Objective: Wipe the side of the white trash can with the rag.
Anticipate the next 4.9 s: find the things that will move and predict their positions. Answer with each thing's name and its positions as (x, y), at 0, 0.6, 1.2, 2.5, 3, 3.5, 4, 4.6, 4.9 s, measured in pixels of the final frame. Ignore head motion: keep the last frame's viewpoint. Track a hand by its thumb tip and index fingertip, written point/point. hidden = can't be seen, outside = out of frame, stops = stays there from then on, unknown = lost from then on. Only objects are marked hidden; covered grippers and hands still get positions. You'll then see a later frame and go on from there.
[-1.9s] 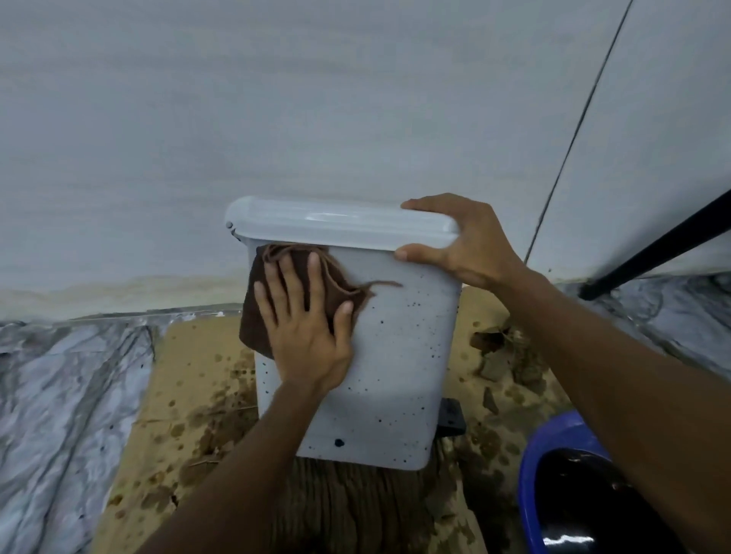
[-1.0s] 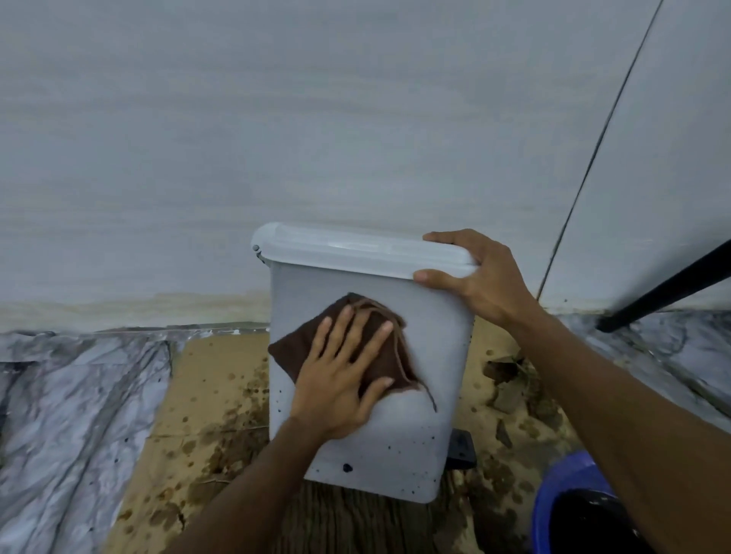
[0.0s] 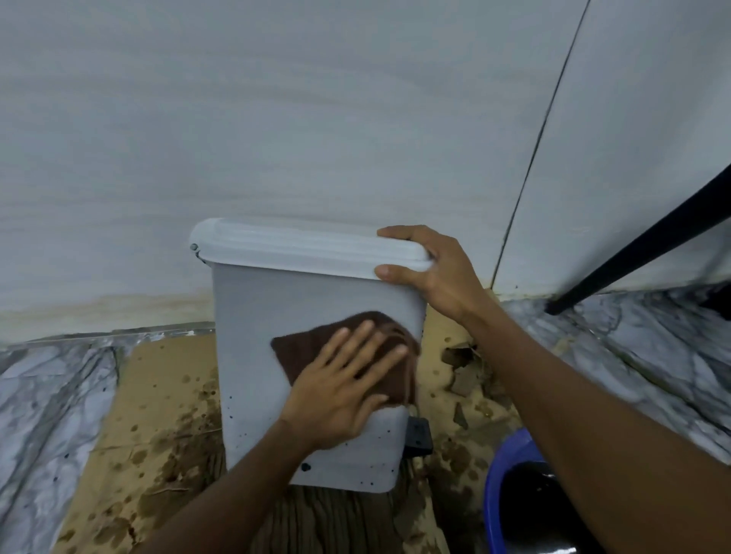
white pedal trash can: (313, 356) (313, 358) (310, 349) (316, 339) (315, 339) (316, 342) (320, 342) (318, 344) (321, 339)
brown rag: (352, 358) (349, 342) (334, 331) (356, 385) (357, 415) (283, 324) (266, 327) (276, 370) (307, 416)
left hand: (384, 382)/(392, 334) (388, 369)/(397, 320) (380, 357)/(375, 304) (389, 420)/(404, 376) (381, 453)/(412, 419) (322, 342)/(308, 293) (298, 346)/(279, 300) (309, 380)/(285, 336) (342, 410)/(293, 382)

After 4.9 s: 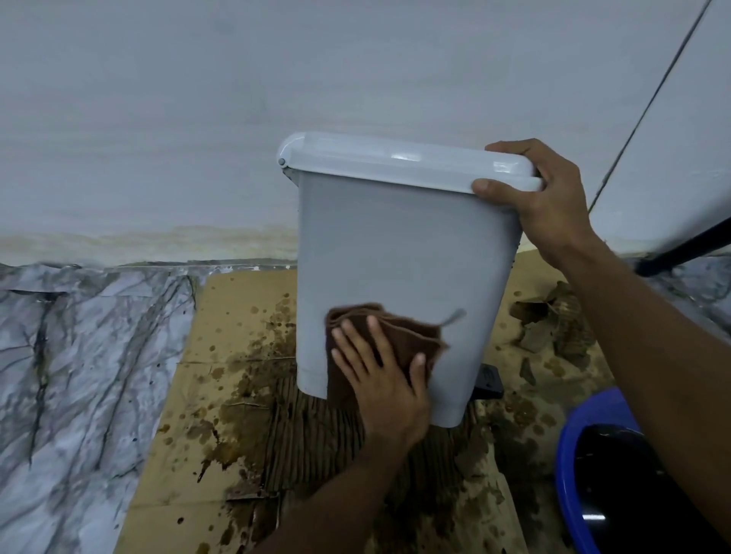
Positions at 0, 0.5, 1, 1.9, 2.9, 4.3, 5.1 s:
brown rag: (379, 350) (356, 357) (356, 366) (361, 278) (369, 361) (437, 247) (446, 257)
left hand: (414, 348)/(366, 316) (360, 321)/(315, 348) (357, 333)/(315, 365) (403, 305)/(380, 252) (387, 391)/(410, 350) (482, 251)/(448, 198) (484, 287)/(486, 230)
right hand: (480, 179)/(492, 152) (478, 178)/(490, 152) (477, 180)/(490, 153) (477, 182)/(492, 155) (476, 181)/(492, 152) (493, 174)/(492, 153) (494, 176)/(491, 155)

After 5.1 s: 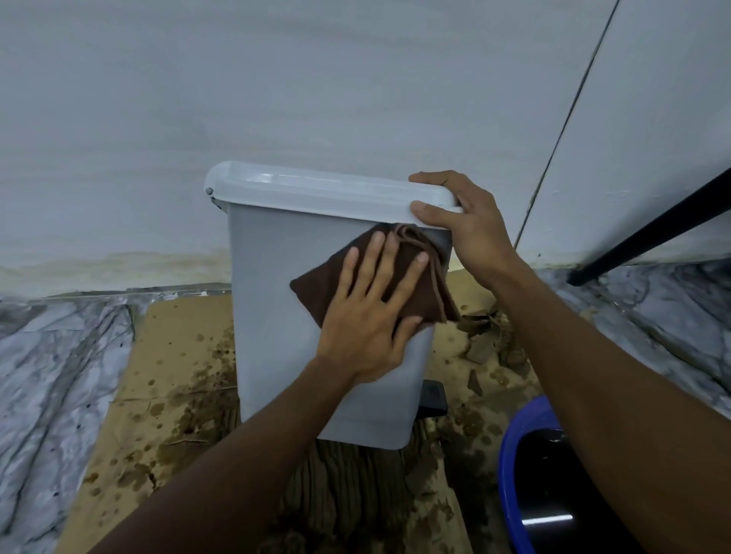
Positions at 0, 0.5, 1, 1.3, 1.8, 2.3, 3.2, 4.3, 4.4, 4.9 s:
white pedal trash can: (333, 304) (335, 305) (329, 323) (326, 342) (303, 390) (308, 380) (327, 430) (307, 406) (325, 403) (321, 470)
brown rag: (379, 279) (291, 288) (247, 259) (193, 244) (171, 288) (175, 274) (217, 353) (243, 336) (274, 355) (276, 455)
left hand: (417, 306)/(414, 253) (332, 299)/(303, 249) (191, 230)/(194, 210) (246, 211)/(245, 181) (205, 265)/(182, 217) (221, 246)/(190, 214) (295, 308)/(277, 234) (269, 269)/(189, 278) (295, 299)/(208, 297) (311, 432)/(236, 303)
right hand: (415, 203)/(414, 182) (414, 201)/(412, 180) (409, 230)/(413, 200) (399, 280)/(408, 232) (358, 354)/(388, 291) (364, 422)/(380, 280) (329, 380)/(414, 275) (346, 315)/(380, 261) (357, 314)/(387, 258) outside/(333, 394)

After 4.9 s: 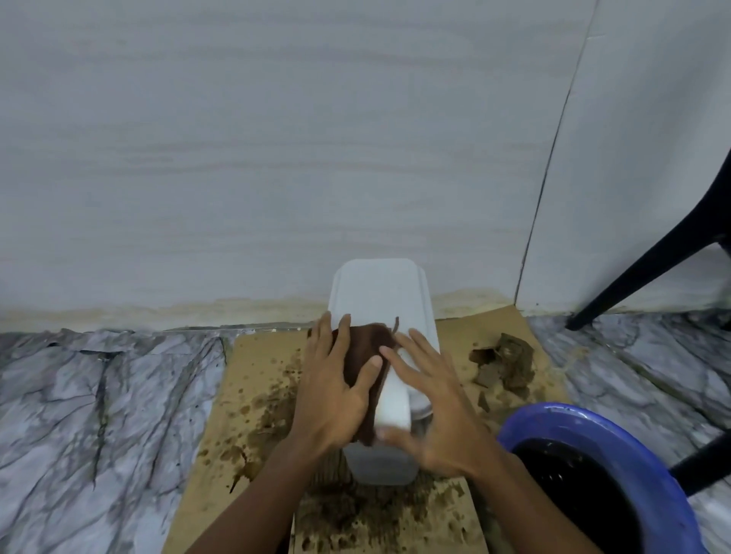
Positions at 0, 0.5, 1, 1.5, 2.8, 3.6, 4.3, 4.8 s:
white pedal trash can: (382, 371) (381, 340) (385, 315) (379, 312) stops
brown rag: (362, 368) (368, 289) (378, 300) (392, 307) (382, 300) (398, 358) (385, 387) (380, 373)
left hand: (378, 352)/(343, 307) (365, 267)/(355, 246) (393, 318)/(385, 281) (412, 319)/(405, 282) (403, 310)/(394, 273) (410, 382)/(420, 346) (386, 406)/(401, 372) (386, 395)/(391, 357)
right hand: (371, 428)/(386, 341) (381, 303)/(390, 257) (393, 230)/(398, 218) (383, 229)/(392, 216) (380, 235)/(387, 217) (387, 229)/(393, 217) stops

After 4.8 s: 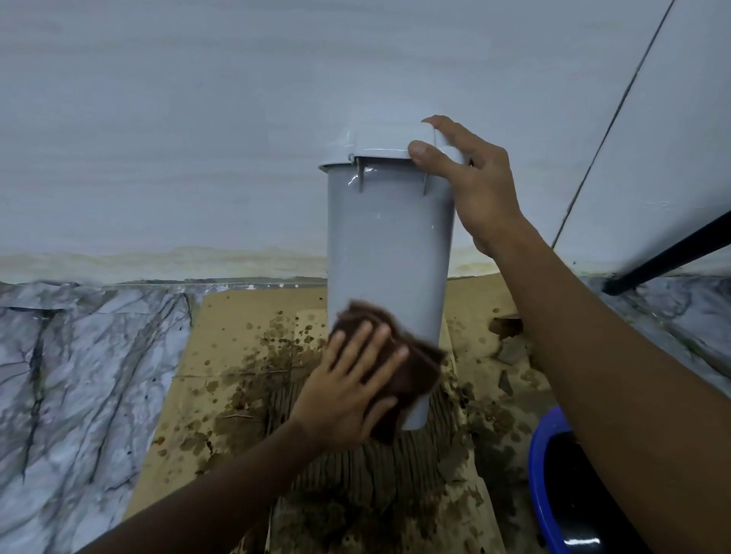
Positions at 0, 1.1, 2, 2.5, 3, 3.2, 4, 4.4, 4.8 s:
white pedal trash can: (386, 274) (384, 287) (384, 314) (403, 356) (397, 378) (393, 376) (434, 361) (428, 363) (404, 338)
brown rag: (384, 363) (393, 268) (292, 210) (329, 242) (341, 275) (333, 271) (347, 256) (318, 251) (279, 290)
left hand: (392, 392)/(400, 343) (408, 284)/(401, 226) (264, 197)/(282, 185) (342, 219)/(360, 233) (350, 265)/(351, 249) (341, 265)/(339, 253) (367, 227)/(339, 207) (334, 212)/(320, 216) (255, 250)/(253, 271)
right hand: (412, 145)/(419, 128) (404, 150)/(413, 127) (414, 178)/(425, 156) (430, 222)/(458, 219) (416, 301)/(447, 258) (417, 304)/(444, 253) (506, 318)/(536, 283) (517, 347)/(535, 351) (504, 212)/(521, 195)

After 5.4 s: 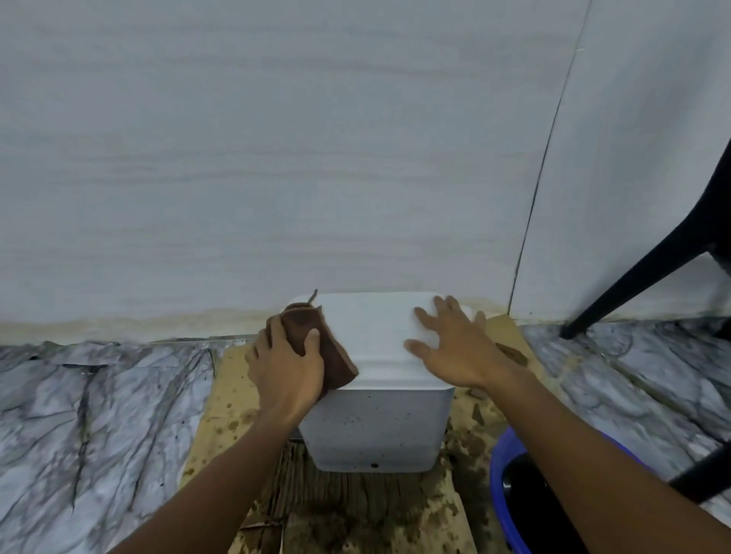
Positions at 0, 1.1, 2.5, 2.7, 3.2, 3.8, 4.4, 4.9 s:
white pedal trash can: (375, 383) (373, 347) (369, 344) stops
brown rag: (315, 350) (343, 330) (391, 343) (413, 380) (408, 380) (412, 408) (406, 419) (347, 355)
left hand: (312, 328)/(279, 317) (359, 332)/(347, 299) (407, 351)/(405, 316) (430, 403)/(443, 372) (424, 401)/(436, 370) (420, 436)/(443, 411) (406, 445)/(439, 424) (360, 369)/(362, 337)
right hand: (406, 339)/(413, 303) (402, 291)/(404, 259) (405, 282)/(406, 258) stops

